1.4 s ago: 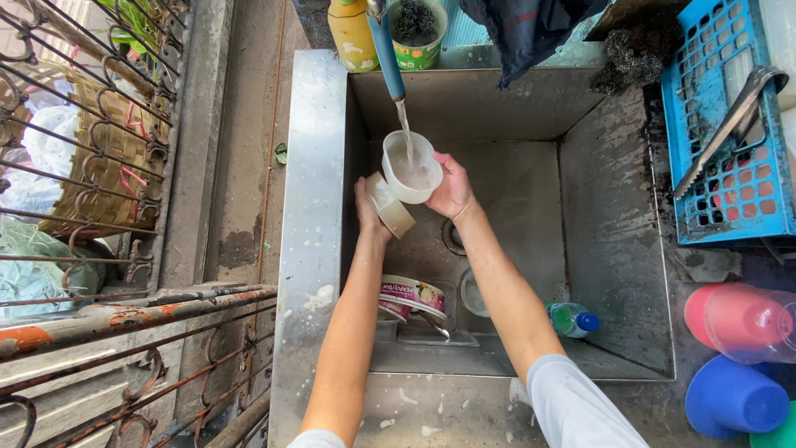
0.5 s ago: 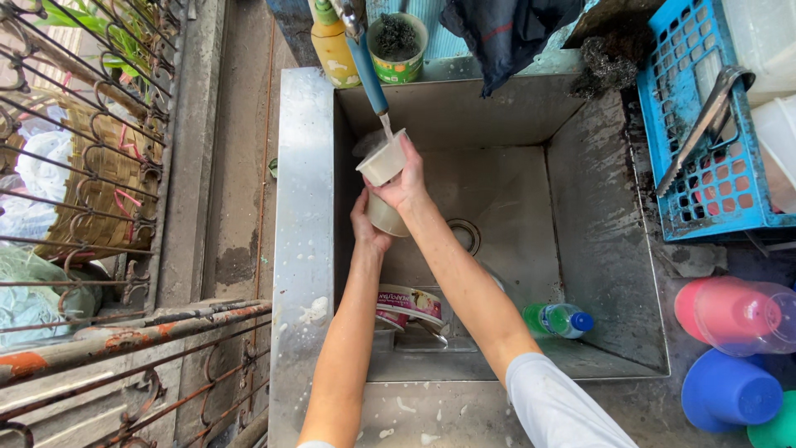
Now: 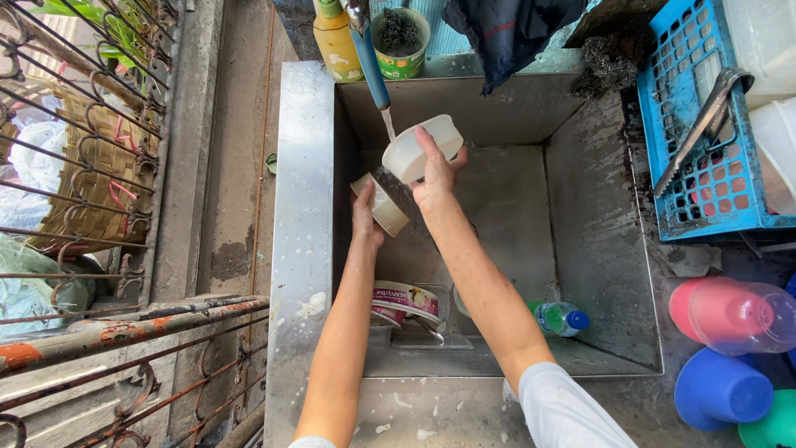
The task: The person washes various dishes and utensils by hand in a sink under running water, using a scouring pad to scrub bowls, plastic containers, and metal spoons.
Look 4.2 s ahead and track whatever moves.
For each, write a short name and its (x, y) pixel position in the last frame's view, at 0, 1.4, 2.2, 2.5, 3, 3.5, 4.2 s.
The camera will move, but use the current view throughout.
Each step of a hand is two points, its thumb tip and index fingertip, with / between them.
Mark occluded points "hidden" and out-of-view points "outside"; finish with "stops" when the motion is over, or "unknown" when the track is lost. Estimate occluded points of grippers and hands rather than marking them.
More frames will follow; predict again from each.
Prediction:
translucent white oval container: (420, 148) (400, 183) (397, 183) (393, 205) (390, 192) (389, 206) (398, 187)
beige oval container: (381, 205) (416, 262) stops
steel wool scouring pad: (399, 32) (399, 32) (395, 18) (384, 186) (390, 169) (378, 175) (398, 151)
left hand: (376, 177)/(367, 182) (409, 180)/(385, 161) (403, 181)/(386, 165) (404, 194)/(388, 166) (405, 186)/(383, 162) (399, 184)/(383, 173) (406, 188)/(383, 167)
right hand: (415, 123)/(462, 145) (419, 112)/(420, 103) (397, 26)/(390, 10) (391, 193)/(379, 184) (390, 170)/(387, 164) (381, 176)/(380, 170) (402, 157)/(400, 149)

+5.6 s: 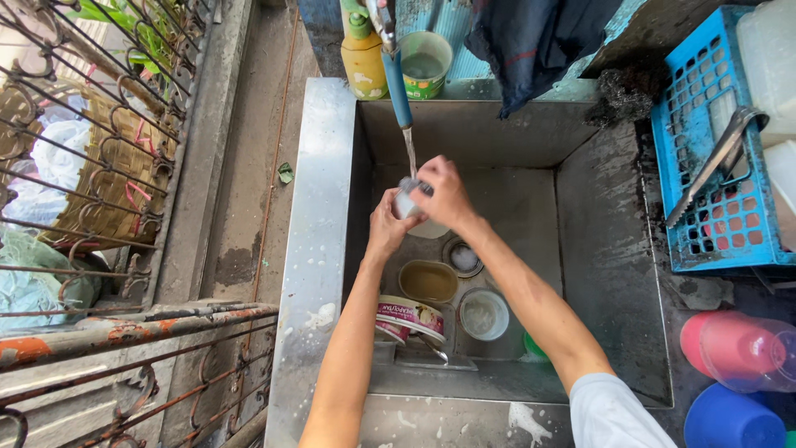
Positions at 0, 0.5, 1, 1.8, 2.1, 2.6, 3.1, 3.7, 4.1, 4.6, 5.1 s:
translucent white oval container: (419, 213) (420, 215) (419, 219) (424, 216) (425, 216) (436, 205) (435, 202) (433, 216) (434, 218) (428, 216) (427, 215)
steel wool scouring pad: (414, 187) (411, 185) (406, 197) (409, 186) (412, 186) (445, 170) (456, 173) (433, 179) (420, 178) stops
left hand: (426, 220)/(407, 196) (427, 219)/(406, 202) (426, 215)/(408, 198) (433, 220)/(414, 197) (432, 221)/(413, 199) (429, 209)/(414, 182) (421, 199)/(404, 173) (427, 210)/(412, 183) (430, 212)/(414, 186) (425, 210)/(408, 184) (424, 210)/(405, 184)
right hand: (416, 191)/(420, 184) (412, 188)/(418, 182) (409, 204)/(408, 194) (413, 189)/(413, 186) (414, 186)/(417, 184) (449, 172)/(443, 179) (451, 179)/(449, 184) (436, 186)/(434, 175) (423, 187)/(425, 176) (418, 187)/(424, 176) (416, 188)/(419, 177)

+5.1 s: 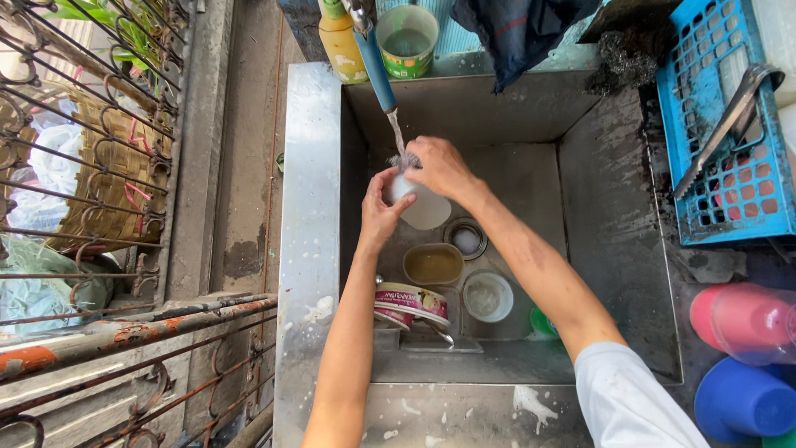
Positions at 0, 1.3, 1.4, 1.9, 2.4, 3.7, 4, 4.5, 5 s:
translucent white oval container: (420, 202) (434, 192) (436, 194) (419, 184) (408, 180) (395, 189) (396, 187) (408, 190) (498, 182)
beige oval container: (433, 265) (433, 265) (433, 265) (433, 265) (433, 265) (439, 260) (428, 245) (401, 228) (435, 196)
steel wool scouring pad: (408, 162) (479, 156) (481, 160) (463, 160) (455, 166) (410, 48) stops
left hand: (416, 196)/(396, 170) (413, 192)/(399, 163) (417, 196)/(403, 165) (388, 181)/(394, 186) (380, 185)/(389, 191) (434, 275)/(429, 275) (426, 264)/(421, 267) (387, 203)/(392, 199) (409, 178)/(414, 176)
right hand: (407, 174)/(411, 162) (477, 154)/(482, 148) (479, 157)/(484, 150) (458, 163)/(464, 154) (446, 175)/(451, 163) (400, 181)/(403, 173) (409, 165)/(395, 180) (418, 177)/(422, 167) (490, 207)/(512, 168)

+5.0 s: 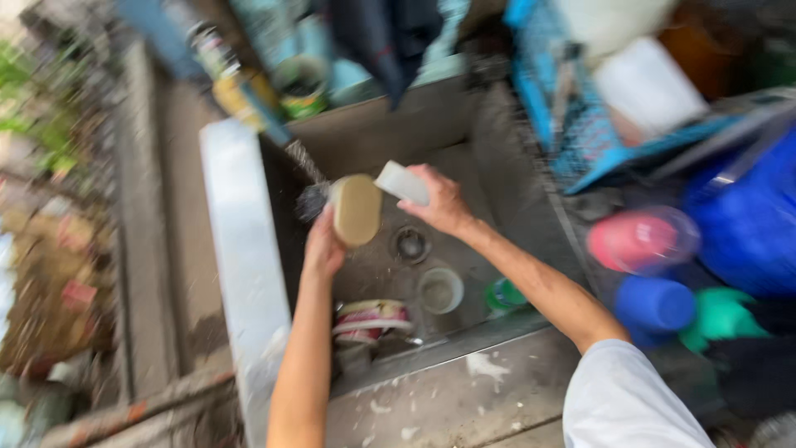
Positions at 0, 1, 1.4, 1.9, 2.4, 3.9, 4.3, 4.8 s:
translucent white oval container: (403, 183) (633, 90) (633, 90) (633, 90) (633, 90) (633, 90) (633, 90) hidden
beige oval container: (354, 209) (328, 191) (310, 209) (302, 192) (311, 203) (734, 86) hidden hidden
pink and yellow plastic cup: (439, 290) (439, 290) (439, 290) (439, 290) (439, 290) (398, 234) (358, 217) (364, 192)
clear cup with green label: hidden hidden hidden hidden hidden (378, 231) (334, 216) (327, 227)
left hand: (333, 201)/(339, 199) (340, 217)/(349, 209) (325, 222)/(323, 215) (311, 223)/(298, 202) (318, 239)/(310, 209) (381, 232)/(377, 242) (341, 218)/(344, 219) (299, 230)/(305, 228)
right hand: (401, 205)/(408, 168) (406, 173)/(405, 157) (331, 181)/(313, 204) (335, 171)/(309, 185) (334, 181)/(318, 189) (630, 64)/(693, 27) (340, 197)/(348, 187) (350, 178)/(364, 165)

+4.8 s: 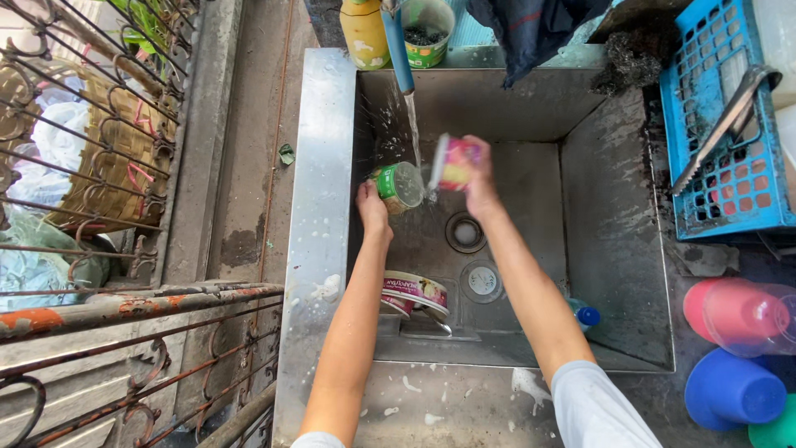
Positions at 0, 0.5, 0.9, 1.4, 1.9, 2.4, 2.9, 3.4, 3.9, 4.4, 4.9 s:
pink and yellow plastic cup: (456, 163) (418, 157) (410, 167) (408, 159) (419, 161) (409, 170) (416, 167) (413, 167) (396, 155) (414, 159) (674, 146)
clear cup with green label: (398, 187) (414, 228) (415, 251) (399, 209) (394, 189) (398, 210) (402, 211) (404, 219) (409, 217) (413, 198) (450, 160)
left hand: (371, 181)/(376, 181) (402, 196)/(393, 183) (419, 235)/(420, 233) (403, 208)/(403, 199) (393, 195)/(381, 164) (393, 206)/(397, 198) (399, 212)/(398, 201) (401, 210)/(400, 213) (405, 213)/(406, 208) (405, 195)/(412, 188) (440, 164)/(435, 164)
right hand: (451, 145)/(465, 134) (443, 127)/(417, 138) (423, 143)/(403, 154) (389, 164)/(418, 129) (446, 136)/(418, 147) (420, 148)/(410, 135) (438, 136)/(417, 137) (422, 133)/(397, 139) (392, 145)/(399, 124) (394, 174)/(421, 119) (606, 160)/(679, 101)

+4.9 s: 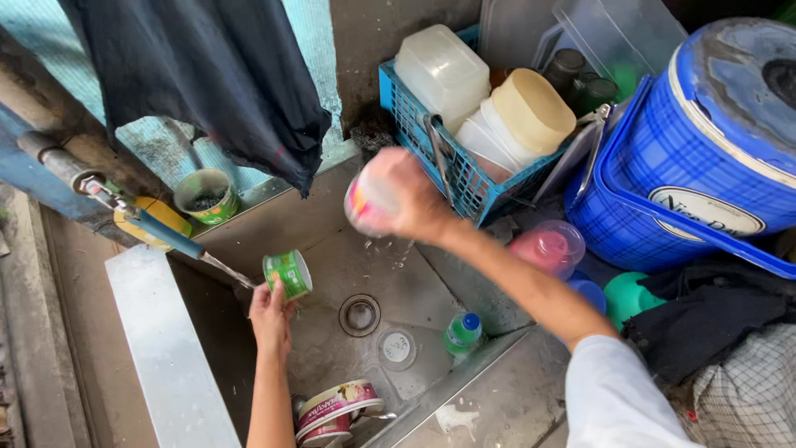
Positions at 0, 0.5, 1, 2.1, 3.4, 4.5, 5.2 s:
pink and yellow plastic cup: (373, 202) (567, 74) hidden hidden (593, 87) (593, 87) hidden
clear cup with green label: (287, 275) (265, 270) (234, 295) (250, 292) (307, 283) (524, 59) hidden
magenta printed ice cream lid: (337, 404) (337, 404) (337, 404) (337, 404) (337, 404) (353, 393) (313, 325)
left hand: (280, 283)/(277, 285) (282, 284)/(276, 284) (260, 310)/(261, 306) (274, 305)/(198, 301) (332, 328)/(317, 315) (357, 414)/(345, 387) (321, 346)/(289, 323)
right hand: (363, 223)/(371, 169) (559, 50)/(596, 52) unknown

